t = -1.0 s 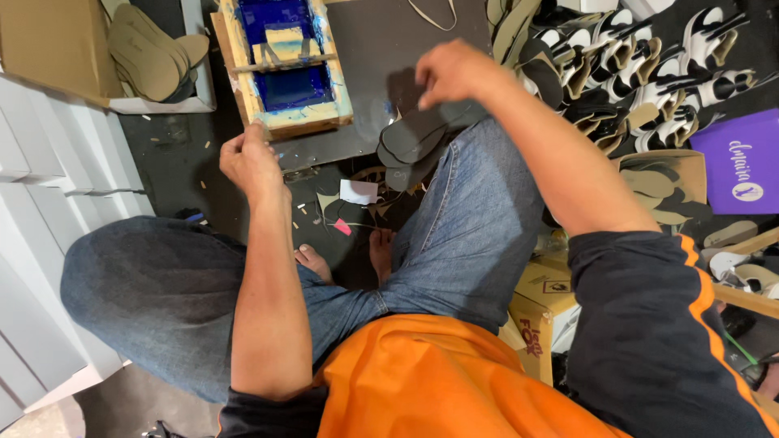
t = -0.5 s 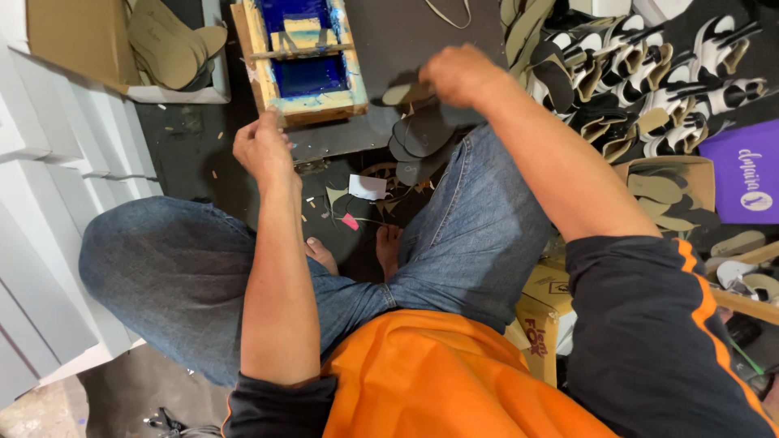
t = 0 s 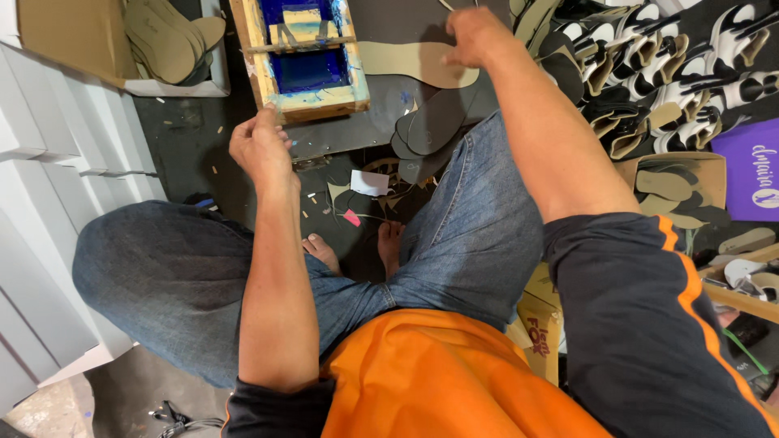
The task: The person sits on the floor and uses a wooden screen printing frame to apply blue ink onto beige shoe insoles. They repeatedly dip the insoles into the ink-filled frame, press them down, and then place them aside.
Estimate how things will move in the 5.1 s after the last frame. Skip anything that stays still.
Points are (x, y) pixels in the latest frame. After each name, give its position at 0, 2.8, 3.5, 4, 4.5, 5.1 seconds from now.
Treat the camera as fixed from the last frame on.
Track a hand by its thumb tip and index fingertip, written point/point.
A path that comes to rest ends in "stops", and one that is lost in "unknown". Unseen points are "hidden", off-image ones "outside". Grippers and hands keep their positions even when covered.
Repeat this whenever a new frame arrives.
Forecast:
wooden screen printing frame: (304, 51) (307, 79) (308, 89) (302, 75) (305, 67) (304, 54)
wooden squeegee: (301, 34) hidden (321, 96) (302, 48) (301, 29) (301, 29)
beige insole: (414, 61) (371, 91) (371, 91) (371, 91) (371, 91) (403, 66)
left hand: (268, 105)/(268, 120) (290, 130)/(285, 134) (292, 130)/(287, 137) (287, 131)/(293, 148) (279, 118)/(277, 134) (271, 106)/(273, 122)

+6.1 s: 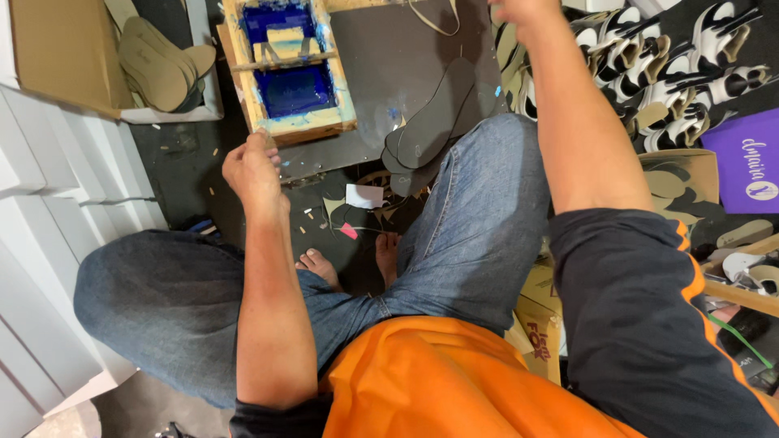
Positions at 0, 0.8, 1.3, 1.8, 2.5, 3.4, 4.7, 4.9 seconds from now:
wooden screen printing frame: (290, 63) (287, 83) (293, 92) (295, 94) (292, 91) (290, 90) (285, 85) (288, 79)
wooden squeegee: (286, 51) (286, 51) hidden hidden (284, 71) (292, 111) (286, 60) (286, 60)
beige insole: (436, 119) (436, 119) (381, 83) (370, 82) (377, 83) (377, 83) (377, 83) (372, 92)
left hand: (261, 132)/(262, 143) (256, 128)/(263, 140) (249, 120)/(257, 128) (251, 121)/(259, 130) (275, 150)/(279, 157) (275, 152)/(271, 155) (264, 142)/(264, 152) (261, 133)/(261, 147)
right hand: (484, 1)/outside (483, 43)/(480, 56) (411, 67)/(407, 59) (386, 68)/(384, 64) (309, 84)/(292, 55) (282, 100)/(283, 116) (344, 55)/(343, 21) (378, 102)/(378, 59)

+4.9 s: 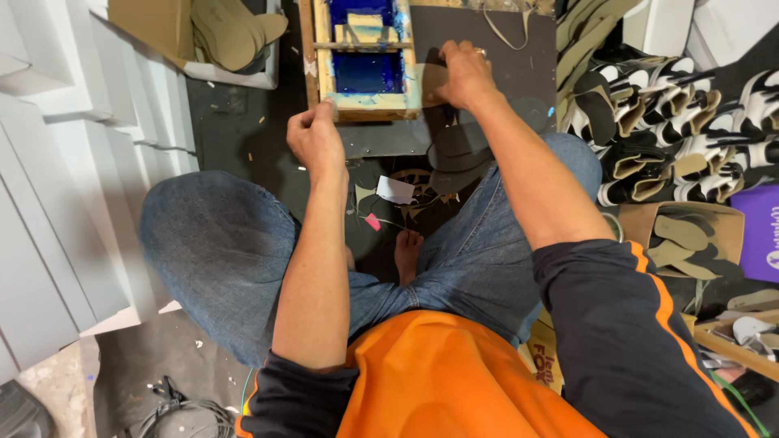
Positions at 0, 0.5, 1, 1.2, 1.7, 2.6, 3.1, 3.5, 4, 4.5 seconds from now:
wooden screen printing frame: (363, 55) (365, 47) (363, 45) (362, 45) (361, 51) (357, 51) (365, 73) (365, 75) (367, 76) (360, 75)
wooden squeegee: (364, 35) (364, 35) (364, 35) (364, 35) (364, 35) (364, 35) hidden hidden hidden (356, 52)
beige insole: (432, 85) (486, 39) hidden hidden hidden hidden hidden hidden hidden hidden
beige insole: (460, 136) (460, 136) (460, 136) (460, 136) (451, 145) (459, 84) (435, 81) (430, 84) (430, 86) (426, 91)
left hand: (326, 102)/(322, 116) (324, 106)/(322, 117) (322, 105)/(318, 117) (324, 103)/(322, 114) (324, 104)/(321, 115) (319, 106)/(318, 116) (323, 88)/(321, 98) (323, 88)/(323, 98) (324, 87)/(323, 98) (330, 122)/(332, 131)
right hand: (434, 97)/(443, 55) (532, 62)/(529, 53) outside (521, 66)/(525, 52) (465, 128)/(467, 120) (491, 97)/(526, 53) (459, 76)/(455, 75) (444, 77)/(445, 77) (441, 81)/(446, 78) (381, 63)/(372, 34)

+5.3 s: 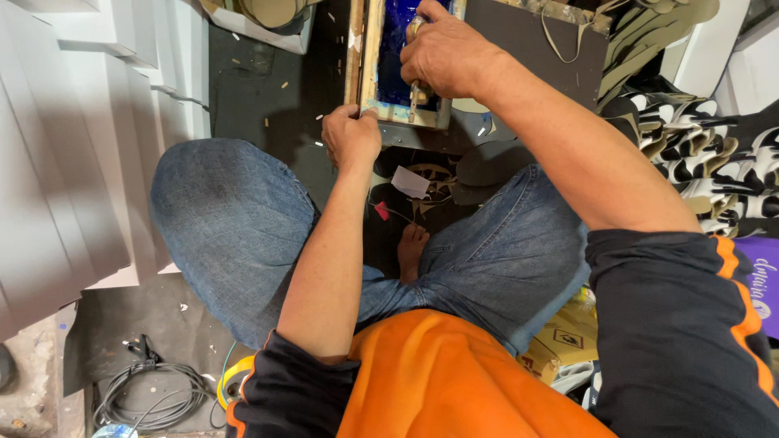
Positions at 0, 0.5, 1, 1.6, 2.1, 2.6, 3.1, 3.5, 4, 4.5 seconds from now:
wooden screen printing frame: (402, 61) (401, 68) (407, 58) (415, 44) (423, 35) (423, 35) (422, 32) (420, 36) stops
wooden squeegee: (417, 75) (400, 74) (414, 12) (402, 33) (423, 22) stops
beige insole: (470, 105) (470, 105) (470, 105) (472, 97) (473, 92) (540, 54) (650, 32) hidden hidden hidden
beige insole: (493, 161) (493, 161) (493, 161) (493, 161) (493, 161) (493, 161) (493, 161) (493, 161) (495, 165) (510, 105)
left hand: (373, 111)/(369, 112) (370, 111)/(369, 112) (373, 112)/(372, 123) (377, 102)/(366, 109) (375, 84)/(366, 96) (371, 89)/(362, 98) (368, 89)/(358, 98) (369, 87)/(360, 97) stops
right hand: (429, 71)/(427, 86) (407, 42)/(416, 66) (460, 12)/(435, 6) (420, 55)/(408, 26) (486, 94)/(492, 66) (583, 85)/(579, 73) (693, 34)/(685, 33) (506, 152)/(519, 123) (492, 137)/(490, 135) (560, 86)/(544, 92)

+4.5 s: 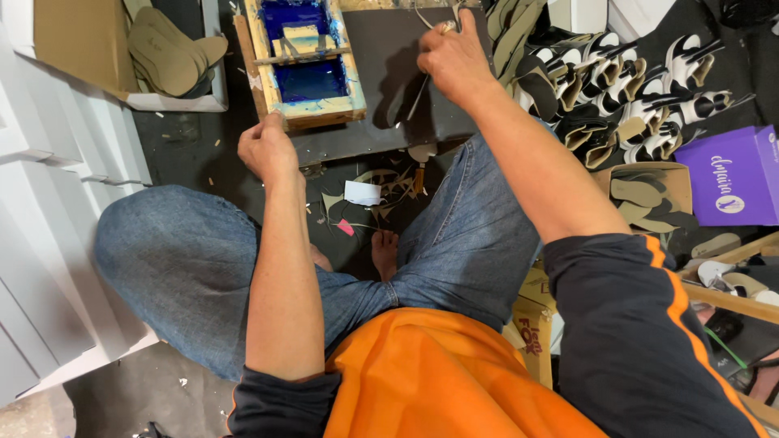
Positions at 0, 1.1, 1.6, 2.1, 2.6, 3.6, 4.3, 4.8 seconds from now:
wooden screen printing frame: (304, 58) (306, 76) (313, 90) (315, 91) (315, 91) (307, 91) stops
wooden squeegee: (302, 45) hidden hidden hidden hidden (299, 63) (294, 88) (312, 99)
beige insole: (411, 91) (380, 69) (374, 91) (370, 92) (371, 93) hidden (307, 67) (307, 67)
left hand: (275, 114)/(274, 123) (269, 99)/(270, 107) (269, 92)/(270, 101) (269, 94)/(270, 104) (270, 97)/(270, 104) (283, 125)/(288, 141) (286, 133)/(284, 138) (286, 132)/(280, 137)
right hand: (446, 61)/(434, 71) (399, 119)/(412, 73) (390, 104)/(380, 75) (371, 113)/(364, 82) (372, 114)/(363, 80) (323, 75)/(331, 62) (310, 79)/(287, 78) (316, 75)/(309, 92)

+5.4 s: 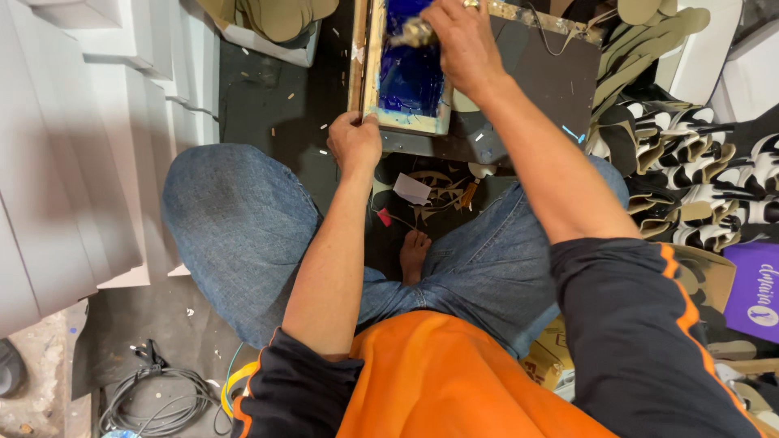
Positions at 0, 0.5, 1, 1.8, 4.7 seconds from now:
wooden screen printing frame: (405, 63) (413, 56) (421, 44) (425, 38) (425, 101)
beige insole: (464, 101) (464, 101) (497, 93) hidden hidden
left hand: (371, 116)/(374, 129) (375, 97)/(360, 95) (375, 84)/(364, 87) (371, 84)/(364, 86) (381, 80)/(376, 83)
right hand: (447, 33)/(421, 19) (469, 29)/outside (484, 97)/(496, 76) unknown

